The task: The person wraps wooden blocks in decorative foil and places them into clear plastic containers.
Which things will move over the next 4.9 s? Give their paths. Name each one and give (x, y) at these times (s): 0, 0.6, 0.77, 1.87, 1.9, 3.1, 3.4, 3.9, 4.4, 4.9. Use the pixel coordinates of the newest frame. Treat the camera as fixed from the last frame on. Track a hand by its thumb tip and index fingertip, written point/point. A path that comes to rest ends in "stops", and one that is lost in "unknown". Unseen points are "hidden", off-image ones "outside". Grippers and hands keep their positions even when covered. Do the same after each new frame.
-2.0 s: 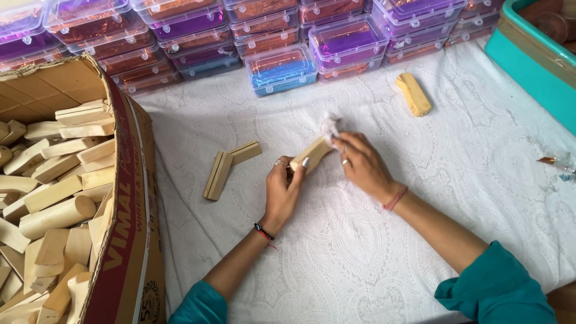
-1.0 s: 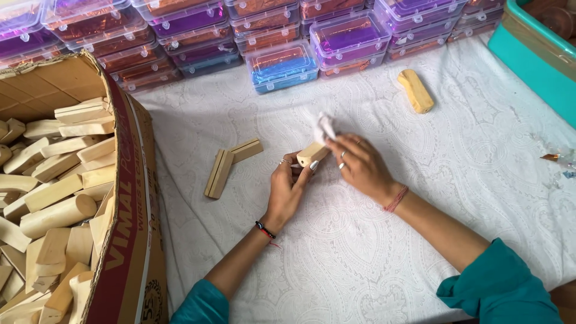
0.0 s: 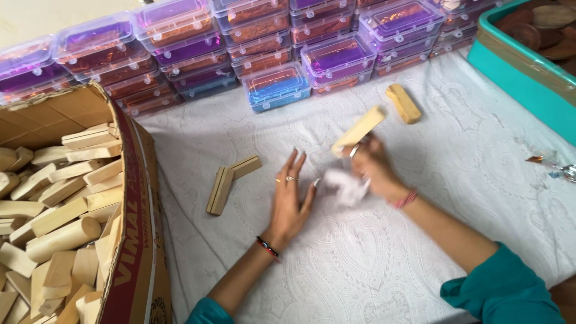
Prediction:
curved wooden block: (358, 131) (403, 97) (403, 103) stops
grooved rectangular wooden block: (246, 167) (254, 165) (270, 162) (288, 168) (290, 166) (284, 186) (293, 168) (297, 181) (284, 178) (296, 197)
white wiping cloth: (346, 186) (428, 153) (427, 147) (277, 192) (279, 189) (281, 163) (276, 179) (298, 151) (278, 195) (291, 157)
left hand: (313, 184)/(303, 153) (256, 167)/(252, 154) (272, 165)/(268, 153) (245, 169)/(288, 168) (247, 170)/(290, 168) (279, 178)/(294, 173) (271, 179)/(292, 178) (281, 181)/(297, 180) (278, 183)/(297, 181) (285, 180)/(298, 176)
right hand: (344, 148)/(347, 135) (403, 112)/(425, 99) (413, 98)/(413, 92) (286, 238)/(271, 195) (287, 226)/(273, 188) (296, 191)/(281, 174) (300, 202)/(281, 192) (312, 184)/(293, 173) (298, 207)/(281, 203) (297, 196)/(288, 172)

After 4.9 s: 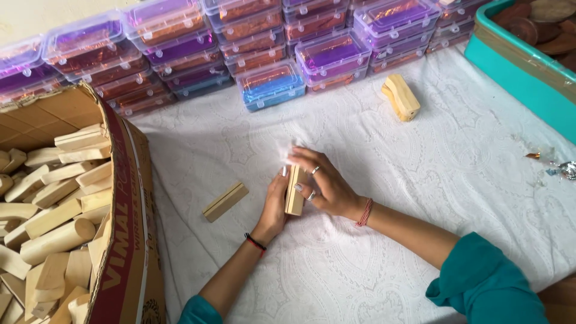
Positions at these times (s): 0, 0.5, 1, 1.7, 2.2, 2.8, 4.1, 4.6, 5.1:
grooved rectangular wooden block: (295, 190) (287, 160) (274, 159) (282, 165) (296, 186) (376, 107) (359, 107) stops
grooved rectangular wooden block: (225, 202) (225, 202) (225, 202) (225, 202) (225, 202) hidden (277, 172) (276, 150) (279, 153)
white wiping cloth: (289, 149) (284, 174) (289, 179) (300, 157) (300, 156) (399, 114) (297, 186) (275, 171) (280, 169)
left hand: (284, 172)/(298, 169) (271, 171)/(292, 162) (260, 161)/(277, 148) (277, 163)/(298, 162) (286, 172)/(301, 191) (249, 190)/(238, 192) (265, 161)/(269, 144) (238, 159)/(281, 142) (246, 160)/(288, 149)
right hand: (296, 189)/(286, 165) (293, 201)/(278, 180) (300, 203)/(284, 197) (320, 170)/(304, 154) (300, 189)/(290, 172) (387, 110)/(391, 108) (302, 188)/(290, 166) (300, 202)/(282, 188) (292, 196)/(284, 190)

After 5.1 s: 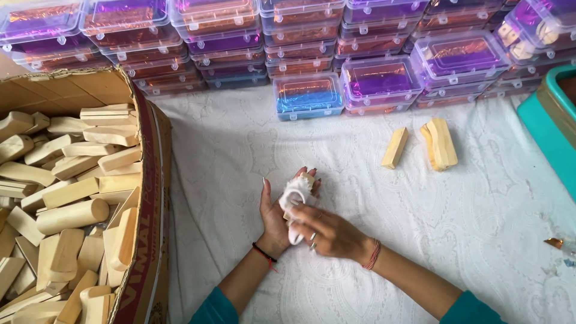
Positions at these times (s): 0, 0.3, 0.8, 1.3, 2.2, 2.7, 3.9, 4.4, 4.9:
grooved rectangular wooden block: (301, 191) (322, 180) (304, 208) (320, 189) (295, 188) (303, 186) (305, 188) (302, 194) (298, 201)
white wiping cloth: (296, 200) (312, 194) (304, 220) (299, 202) (308, 196) (329, 174) (317, 162) (298, 179) (309, 185)
left hand: (264, 182)/(308, 178) (275, 189)/(316, 187) (285, 204)/(310, 195) (286, 178)/(317, 176) (279, 172)/(305, 170) (295, 181)/(301, 165) (295, 180)/(300, 164) (294, 181)/(309, 173) (291, 180)/(310, 173)
right hand: (303, 230)/(296, 224) (313, 216)/(300, 207) (315, 232)/(303, 223) (310, 219)/(294, 207) (296, 210)/(292, 198) (335, 181)/(331, 164) (315, 194)/(311, 188) (295, 209)/(285, 198) (312, 185)/(314, 162)

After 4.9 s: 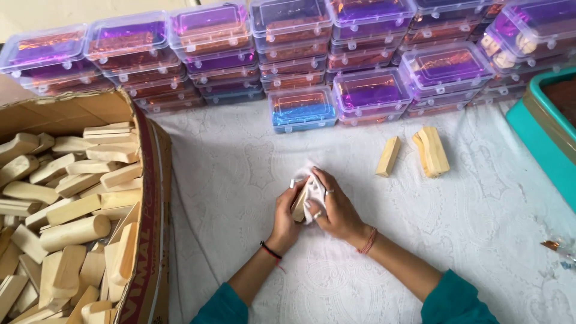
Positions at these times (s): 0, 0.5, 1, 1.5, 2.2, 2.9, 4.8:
grooved rectangular wooden block: (388, 156) (388, 156) (388, 156) (390, 156) (310, 186) (315, 162) (313, 149)
grooved rectangular wooden block: (301, 204) (304, 178) (297, 181) (288, 185) (299, 190) (313, 166) (314, 155)
white wiping cloth: (311, 188) (292, 186) (295, 203) (397, 172) (329, 198) (336, 169) hidden
left hand: (294, 184)/(312, 177) (292, 188)/(302, 184) (289, 184)/(302, 179) (290, 180)/(302, 169) (301, 182)/(309, 171) (310, 193)/(289, 167) (401, 300)/(408, 292)
right hand: (314, 189)/(315, 165) (311, 205)/(296, 196) (321, 210)/(306, 197) (390, 158)/(405, 153) (316, 201)/(321, 190) (322, 177)/(329, 156) unknown

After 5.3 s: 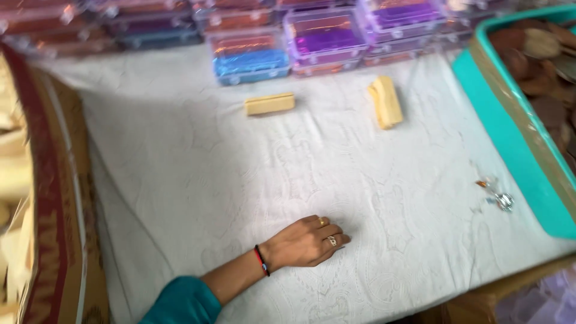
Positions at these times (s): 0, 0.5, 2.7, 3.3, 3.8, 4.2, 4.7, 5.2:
white wiping cloth: hidden hidden hidden (466, 241) (268, 110) (280, 116) (225, 153) (248, 124)
empty clear plastic container: hidden hidden (318, 189) (302, 171) (251, 128) (254, 129) (256, 126) (267, 142)
empty clear plastic container: hidden hidden outside (485, 177) stops
left hand: (336, 245)/(344, 237) (334, 236)/(345, 228) (304, 195)/(309, 167) (285, 179)/(291, 149) (212, 129)/(237, 107) (207, 128)/(245, 106) (200, 127)/(251, 116) (221, 136)/(263, 134)

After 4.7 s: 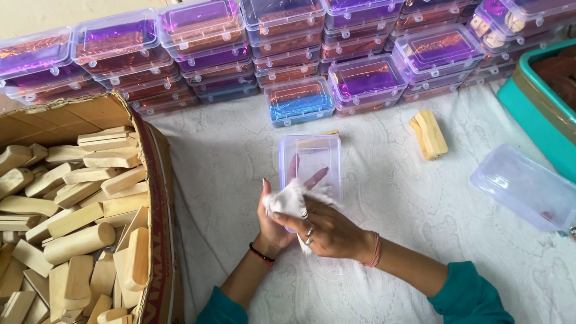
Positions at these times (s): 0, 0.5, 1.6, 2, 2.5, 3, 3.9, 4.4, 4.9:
white wiping cloth: (291, 202) (306, 176) (307, 212) (329, 190) (295, 214) (334, 141) (377, 140) (336, 164) (356, 149)
empty clear plastic container: (310, 176) (317, 187) (297, 176) (324, 201) (288, 172) (324, 196) (320, 175) (310, 169) (315, 181)
left hand: (265, 183)/(303, 167) (279, 187)/(311, 180) (271, 186)/(301, 180) (313, 205)/(318, 189) (257, 181)/(290, 167) (296, 195)/(321, 178) (310, 204)/(283, 173) (270, 191)/(302, 184) (294, 199)/(292, 181)
right hand: (298, 221)/(283, 205) (307, 206)/(291, 186) (305, 239)/(294, 199) (332, 214)/(318, 192) (301, 236)/(284, 211) (342, 169)/(338, 142) (353, 170)/(358, 140) (316, 200)/(312, 174) (353, 167)/(344, 154)

